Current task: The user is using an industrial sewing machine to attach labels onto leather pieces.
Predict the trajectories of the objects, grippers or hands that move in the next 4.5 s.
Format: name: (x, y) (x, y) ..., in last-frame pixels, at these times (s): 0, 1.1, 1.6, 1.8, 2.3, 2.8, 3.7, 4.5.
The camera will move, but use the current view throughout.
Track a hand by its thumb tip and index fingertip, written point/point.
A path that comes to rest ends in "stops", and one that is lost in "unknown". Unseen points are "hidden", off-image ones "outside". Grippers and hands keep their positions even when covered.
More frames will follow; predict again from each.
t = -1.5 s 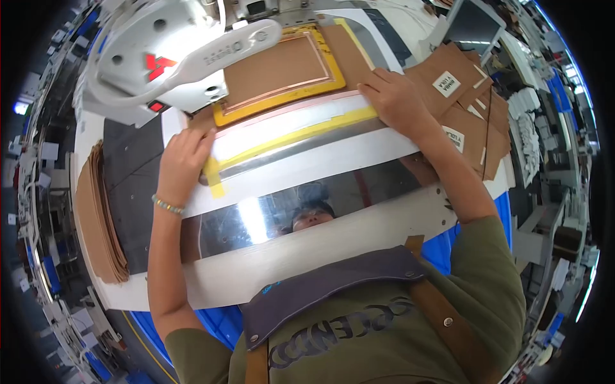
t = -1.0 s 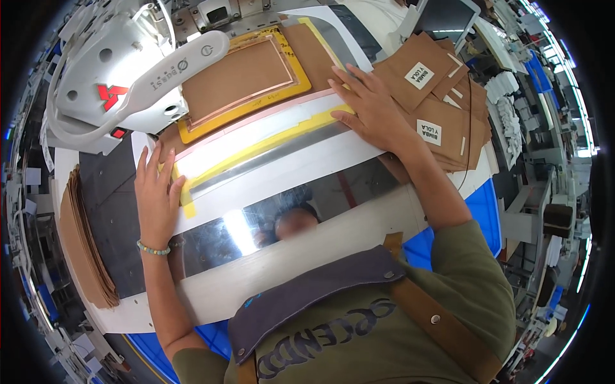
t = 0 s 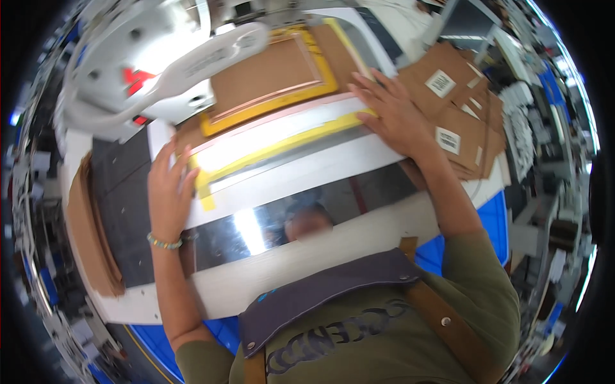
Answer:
small brown leather pocket with white label: (436, 79) (424, 72) (260, 74) (253, 75) (262, 81) (265, 80) (261, 80) (264, 100)
left hand: (192, 171)/(188, 149) (180, 172)/(176, 144) (188, 125)/(187, 114) (200, 113)/(206, 102) (177, 106)/(175, 93) (203, 99)/(209, 84) (201, 93)/(208, 77) (178, 116)/(179, 107)
right hand: (358, 116)/(354, 86) (430, 67)/(431, 63) (260, 70)/(253, 69) (254, 74)/(245, 73) (246, 108)/(221, 118) (240, 109)/(220, 121) (238, 106)/(217, 117) (240, 105)/(219, 109)

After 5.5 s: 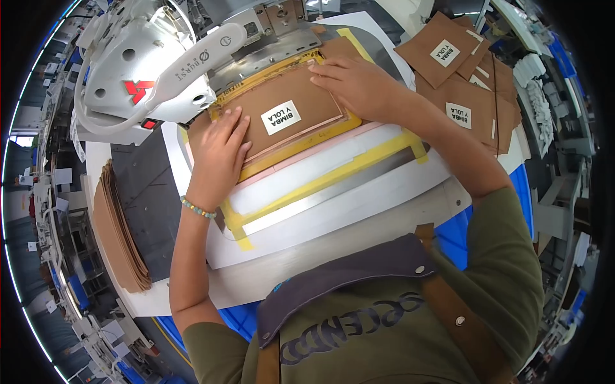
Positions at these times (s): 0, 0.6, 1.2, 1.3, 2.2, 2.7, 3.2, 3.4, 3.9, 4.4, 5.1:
large brown leather panel: (288, 115) (285, 114) (279, 117) (277, 121) (275, 119) (269, 114) (265, 114) (262, 114) (253, 120) (248, 112) (230, 90)
small brown leather pocket with white label: (283, 111) (281, 108) (265, 116) (264, 120) (294, 96) (304, 88) (324, 82) (304, 89) (268, 105) (256, 101) (245, 83)
left hand: (246, 144)/(246, 116) (247, 146)/(246, 117) (246, 145)/(245, 118) (248, 142)/(245, 116) (291, 120)/(289, 99) (288, 112)/(288, 90) (247, 131)/(250, 107) (250, 139)/(255, 117) (277, 152)/(284, 126) (272, 144)/(277, 121) (254, 116)/(255, 96)
right hand: (334, 90)/(316, 78) (334, 94)/(311, 75) (329, 89)/(309, 77) (325, 90)/(307, 81) (313, 92)/(298, 85) (355, 79)/(341, 71) (349, 94)/(328, 90) (311, 100)/(288, 97) (305, 105)/(282, 102) (340, 73)/(319, 68) (332, 73)/(317, 70)

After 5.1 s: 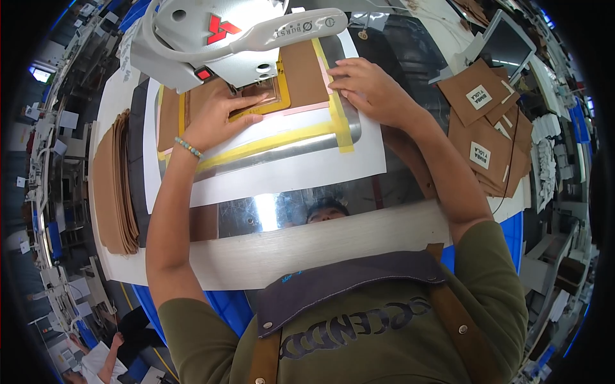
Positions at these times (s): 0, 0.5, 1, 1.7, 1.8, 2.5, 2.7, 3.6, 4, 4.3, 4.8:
large brown leather panel: (238, 88) (232, 85) (227, 92) (273, 74) (283, 71) (186, 123) (125, 197) (197, 317) hidden hidden hidden
small brown leather pocket with white label: (231, 91) (225, 88) (203, 97) (203, 97) (203, 97) (165, 131) (115, 207) (198, 321) hidden hidden hidden
thin white backing sheet: hidden hidden hidden hidden hidden hidden hidden (294, 171) (298, 160) (309, 78) (277, 73)
left hand: (257, 120)/(263, 100) (210, 105)/(215, 93) (157, 131)/(152, 116) (196, 116)/(198, 106) (200, 107)/(197, 100) (119, 175)/(121, 159) (111, 270)/(99, 259) (179, 338)/(172, 339) (134, 191)/(134, 176) (211, 125)/(217, 112) (231, 145)/(227, 118)
right hand: (347, 93)/(332, 87) (337, 93)/(325, 86) (327, 99)/(311, 89) (260, 140)/(253, 127) (261, 140)/(257, 123) (305, 178)/(298, 160) (311, 172)/(308, 158) (314, 150)/(308, 140) (298, 152)/(295, 147) (300, 72)/(294, 67) (270, 94)/(269, 94)

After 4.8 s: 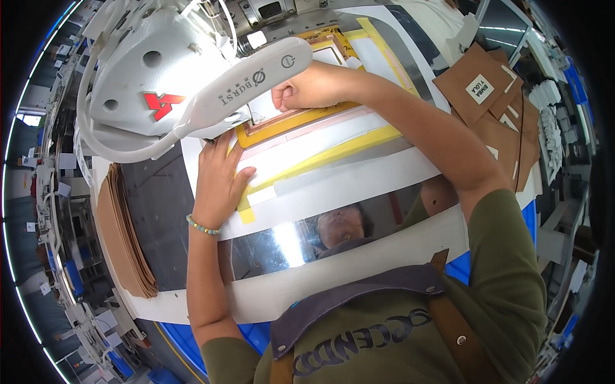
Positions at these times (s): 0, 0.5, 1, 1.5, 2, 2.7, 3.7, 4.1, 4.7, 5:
large brown leather panel: (119, 235) (119, 235) (119, 235) (119, 235) (119, 235) (119, 235) (117, 238) (180, 178) (181, 170) (216, 151)
right hand: (285, 109)/(282, 108) (277, 106)/(277, 102) (347, 85)/(346, 86) (354, 79)/(348, 84) (326, 65)/(323, 74) (346, 78)/(322, 78) (357, 82)/(344, 86) (301, 156)/(290, 157) (254, 170)/(252, 171) (312, 143)/(311, 144)

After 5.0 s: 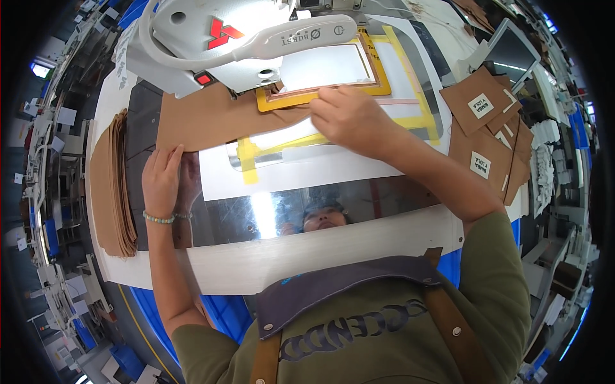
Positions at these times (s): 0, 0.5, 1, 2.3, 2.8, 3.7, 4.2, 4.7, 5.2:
large brown leather panel: (231, 113) (191, 127) (188, 122) (226, 111) (325, 71) (322, 74) stops
left hand: (175, 160)/(177, 146) (141, 184)/(142, 174) (145, 185)/(145, 176) (162, 168)/(165, 155) (233, 128)/(246, 110) (239, 143)/(246, 113) (234, 138)/(231, 118) (239, 143)/(234, 113) (228, 142)/(228, 115)
right hand: (325, 121)/(325, 121) (320, 109)/(316, 103) (284, 76)/(271, 78) (316, 123)/(320, 125) (414, 99)/(414, 101) (399, 124)/(406, 94) (409, 118)/(408, 94) (407, 119)/(408, 94) (397, 122)/(403, 95)

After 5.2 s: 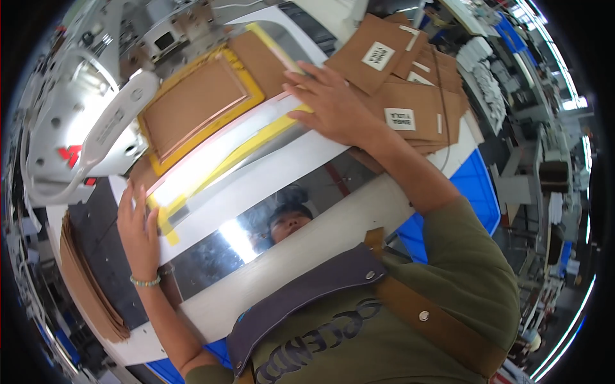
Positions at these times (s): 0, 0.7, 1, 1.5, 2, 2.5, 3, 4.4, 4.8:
small brown leather pocket with white label: (370, 54) (364, 58) (359, 49) (194, 98) (194, 107) (200, 107) (198, 106) (206, 130) (209, 142)
left hand: (151, 209)/(140, 186) (147, 212)/(139, 186) (133, 226)/(121, 202) (140, 166)/(138, 155) (154, 152)/(160, 130) (131, 159)/(131, 146) (144, 142)/(147, 128) (133, 187)/(136, 180) (158, 189)/(162, 178)
right hand: (292, 117)/(289, 86) (378, 52)/(372, 47) (367, 38)/(368, 33) (201, 89)/(191, 96) (194, 111)/(182, 116) (190, 135)/(168, 153) (186, 135)/(168, 151) (182, 148)/(169, 146) (195, 155)/(180, 153)

